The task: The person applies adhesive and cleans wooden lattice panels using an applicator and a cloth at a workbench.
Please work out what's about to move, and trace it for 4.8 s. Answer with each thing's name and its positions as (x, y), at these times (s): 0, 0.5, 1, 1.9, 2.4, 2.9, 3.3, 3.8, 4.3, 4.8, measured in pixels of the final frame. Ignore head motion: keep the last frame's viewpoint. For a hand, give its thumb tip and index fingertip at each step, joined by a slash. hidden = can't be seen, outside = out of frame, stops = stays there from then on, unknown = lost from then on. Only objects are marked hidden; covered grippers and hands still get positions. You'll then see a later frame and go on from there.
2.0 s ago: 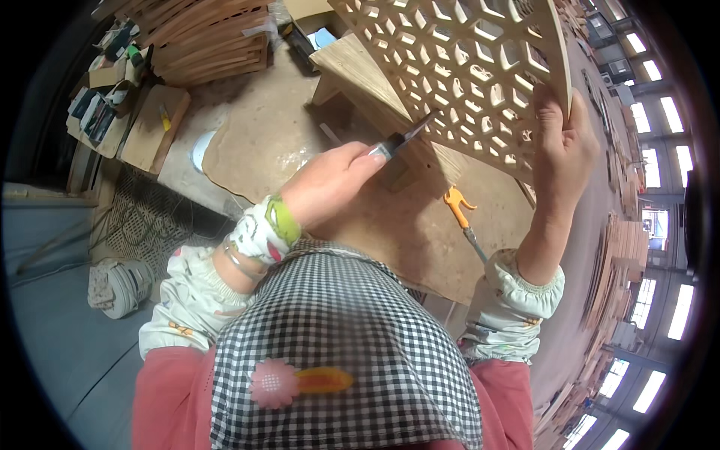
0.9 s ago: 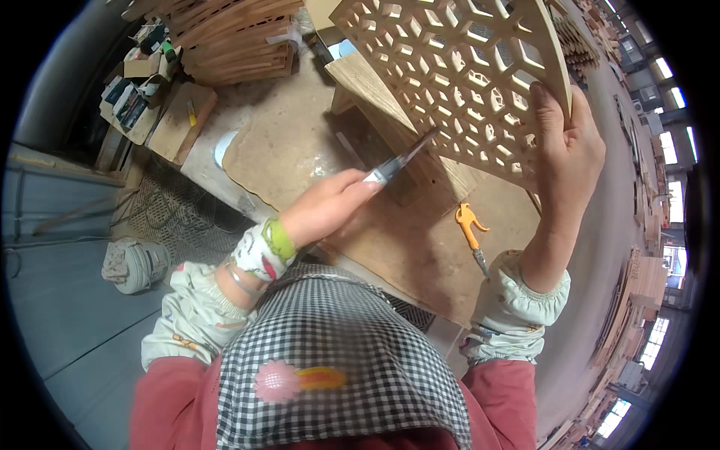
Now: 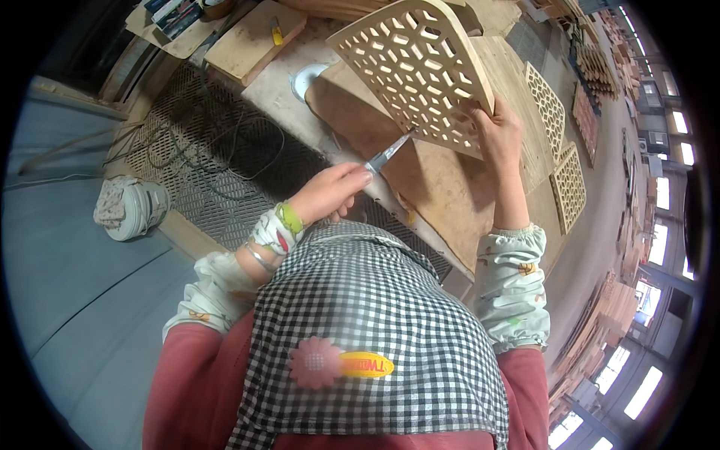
wooden lattice panel: (416, 77) (424, 80) (423, 82) (428, 83) (435, 87) (437, 85) (432, 86) (430, 86) (422, 63) (423, 68)
red-handled tool with narrow metal tip: (376, 163) (385, 150) (386, 141) (395, 140) (397, 152) (399, 148) (413, 159) (417, 157) (406, 159) (397, 151)
left hand: (366, 175)/(365, 176) (378, 154)/(375, 168) (382, 145)/(372, 162) (390, 144)/(379, 162) (390, 155)/(383, 172) (393, 154)/(385, 171) (400, 162)/(397, 180) (410, 160)/(402, 180) (401, 160)/(392, 177) (390, 156)/(384, 168)
right hand: (471, 105)/(471, 95) (471, 114)/(472, 106) (471, 107)/(480, 100) (480, 122)/(484, 109) (477, 113)/(483, 105) (479, 113)/(485, 106) (471, 114)/(480, 105) (473, 116)/(476, 107) (457, 115)/(468, 108) (449, 112)/(461, 113)

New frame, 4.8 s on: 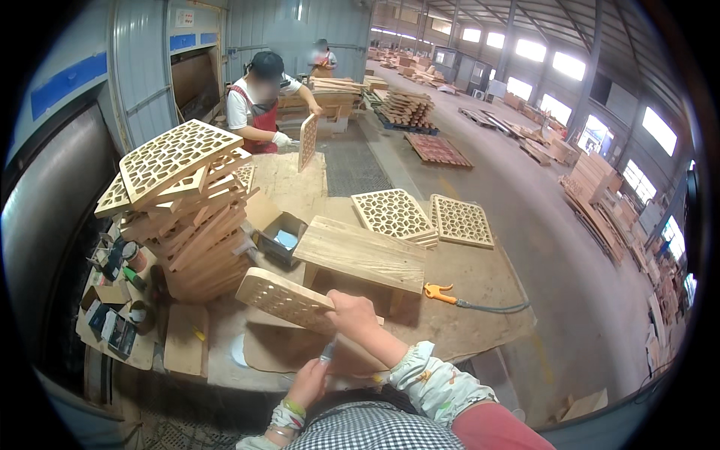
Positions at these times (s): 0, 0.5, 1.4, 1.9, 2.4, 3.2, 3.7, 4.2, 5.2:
wooden lattice panel: (290, 301) (304, 300) (325, 300) (322, 303) (331, 301) (325, 309) (325, 309) (318, 314) (309, 323)
red-handled tool with narrow metal tip: (326, 355) (304, 385) (301, 389) (303, 389) (304, 386) (319, 372) (327, 359) (317, 346) (320, 356)
left hand: (324, 362)/(329, 371) (303, 393)/(308, 397) (301, 395)/(304, 401) (303, 394)/(305, 403) (302, 391)/(305, 400) (324, 389)/(312, 380) (335, 377)/(315, 368) (328, 360)/(307, 354) (324, 375)/(318, 365)
right hand: (327, 310)/(333, 303) (337, 313)/(348, 308) (357, 322)/(363, 310) (358, 324)/(363, 310) (358, 302)/(374, 278) (342, 293)/(342, 282) (346, 299)/(346, 283) (337, 305)/(340, 292) (333, 320)/(340, 309)

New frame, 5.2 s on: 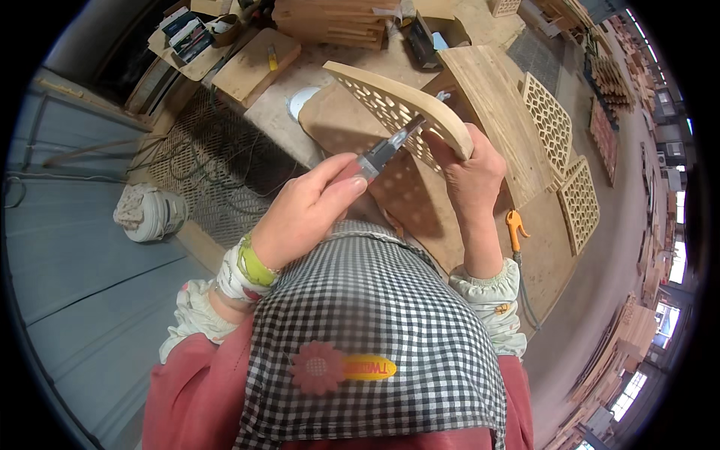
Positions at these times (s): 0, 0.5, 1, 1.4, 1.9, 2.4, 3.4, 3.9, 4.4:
wooden lattice panel: (399, 115) (427, 116) (480, 142) (535, 142) (553, 149) (503, 214) (483, 219) (492, 217) (493, 212)
red-handled tool with narrow metal tip: (376, 157) (372, 177) (350, 185) (356, 186) (354, 187) (339, 129) (449, 151) (459, 145) (457, 140)
left hand: (359, 181)/(363, 165) (351, 196)/(362, 181) (336, 200)/(342, 205) (342, 202)/(346, 204) (339, 204)/(345, 203) (333, 185)/(333, 157) (433, 187)/(436, 157) (449, 180)/(449, 151) (447, 178)/(445, 150)
right hand: (428, 135)/(445, 133) (455, 140)/(470, 136) (529, 174)/(537, 166) (587, 216)/(597, 207) (600, 227)/(607, 219) (455, 173)/(471, 172) unknown

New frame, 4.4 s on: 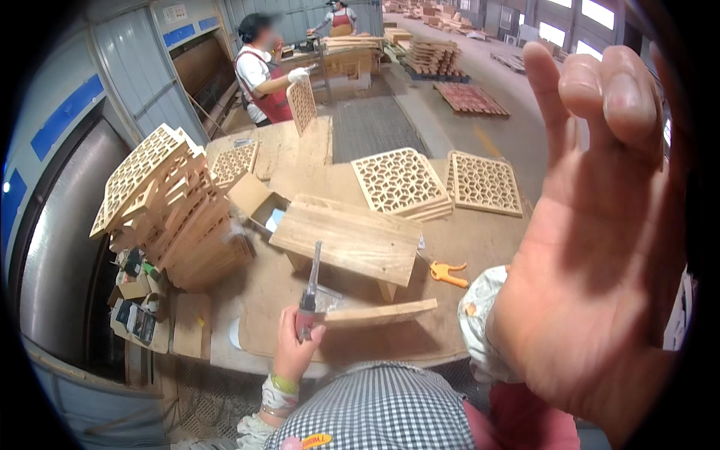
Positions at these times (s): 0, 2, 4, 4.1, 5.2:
wooden lattice panel: (378, 314) (379, 323) (380, 328) (388, 329) (362, 283)
red-handled tool with narrow metal tip: (307, 303) (312, 313) (314, 340) (325, 342) (289, 319)
left hand: (321, 331)/(308, 314) (327, 340)/(311, 320) (336, 357)/(316, 337) (338, 357)/(317, 337) (286, 347)/(298, 331)

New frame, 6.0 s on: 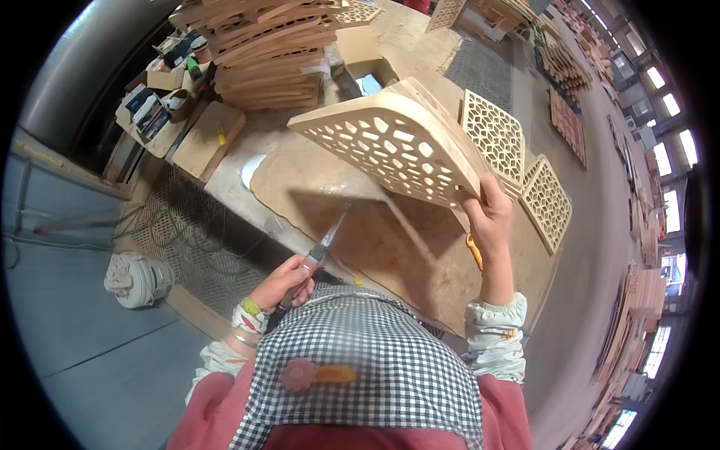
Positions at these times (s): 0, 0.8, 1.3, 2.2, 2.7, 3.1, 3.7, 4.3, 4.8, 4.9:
wooden lattice panel: (399, 148) (383, 165) (375, 175) (370, 175) (396, 167) (410, 171) (429, 190) (421, 181) (413, 191) (410, 196)
red-handled tool with narrow metal tip: (316, 254) (340, 242) (366, 229) (358, 230) (346, 248) (353, 248) (325, 229) (318, 232) stops
left hand: (306, 269)/(315, 268) (331, 278)/(333, 246) (357, 255)/(364, 244) (347, 242)/(356, 253) (340, 263)/(346, 268) (346, 258)/(345, 270) (322, 237)/(324, 242) (317, 245)/(316, 247) (315, 244)/(310, 243) (315, 244)/(311, 242)
right hand: (458, 195)/(461, 178) (436, 193)/(440, 181) (426, 193)/(430, 176) (423, 189)/(419, 172) (436, 183)/(445, 166) (441, 207)/(454, 183) (447, 235)/(458, 222) (448, 243)/(451, 222) (442, 248)/(446, 224) (440, 248)/(444, 224)

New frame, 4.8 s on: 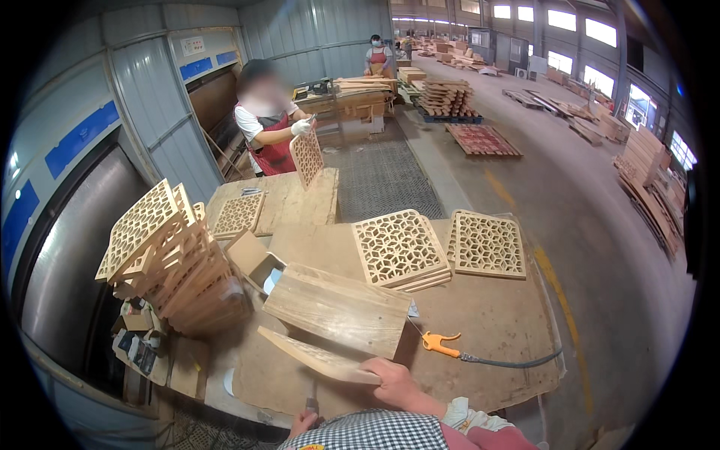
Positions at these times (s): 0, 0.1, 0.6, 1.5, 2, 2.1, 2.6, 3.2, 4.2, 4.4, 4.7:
wooden lattice panel: (322, 359) (321, 363) (323, 384) (394, 395) (395, 392) (395, 390) (388, 382) (304, 344) (278, 364) (279, 369) (299, 357)
red-handled tool with narrow metal tip: (312, 405) (309, 405) (314, 403) (322, 400) (323, 401) (322, 401) (321, 403) (307, 405) (294, 413) (296, 415) (304, 421)
left hand: (314, 414)/(312, 414) (312, 414)/(312, 413) (316, 414)/(317, 411) (324, 415)/(324, 414) (324, 411)/(325, 412) (323, 411)/(323, 412) (324, 416)/(325, 414) (311, 417)/(312, 415) (292, 430)/(302, 425) (292, 430)/(304, 428) (299, 438)/(309, 431)
right hand: (377, 382)/(364, 366) (375, 383)/(361, 368) (365, 397)/(355, 386) (390, 399)/(392, 392) (392, 397)/(395, 388) (391, 396)/(395, 386) (395, 386)/(394, 376) (339, 346)/(338, 333) (313, 372)/(311, 361) (314, 376)/(313, 366) (337, 367)/(337, 354)

